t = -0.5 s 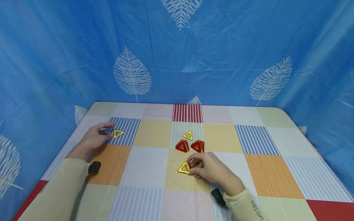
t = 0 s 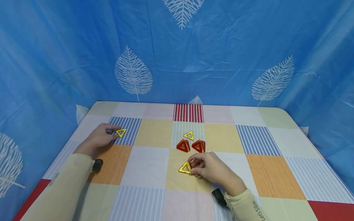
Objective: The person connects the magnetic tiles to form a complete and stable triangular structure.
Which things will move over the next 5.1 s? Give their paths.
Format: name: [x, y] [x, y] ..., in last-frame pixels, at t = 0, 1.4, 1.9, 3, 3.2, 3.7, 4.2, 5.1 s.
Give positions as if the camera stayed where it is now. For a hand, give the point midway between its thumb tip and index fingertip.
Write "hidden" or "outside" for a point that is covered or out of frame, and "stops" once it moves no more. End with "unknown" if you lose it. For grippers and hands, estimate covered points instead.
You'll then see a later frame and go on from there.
yellow triangular magnetic tile: [121, 133] hidden [155, 145] [184, 164] [184, 164] [183, 166] [181, 168] [181, 169]
left hand: [118, 133] [129, 131] [157, 141] [186, 165] [186, 166] [184, 164] [188, 171] [187, 171]
right hand: [189, 169] [190, 170] [189, 169] [190, 170] [190, 170] [189, 170] [197, 145] [193, 134]

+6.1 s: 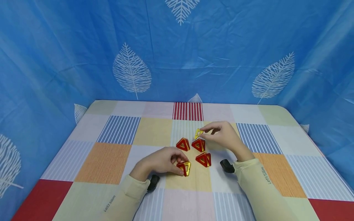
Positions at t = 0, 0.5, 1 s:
yellow triangular magnetic tile: [198, 134] [196, 163] [189, 165]
right hand: [201, 134] [198, 162] [192, 165]

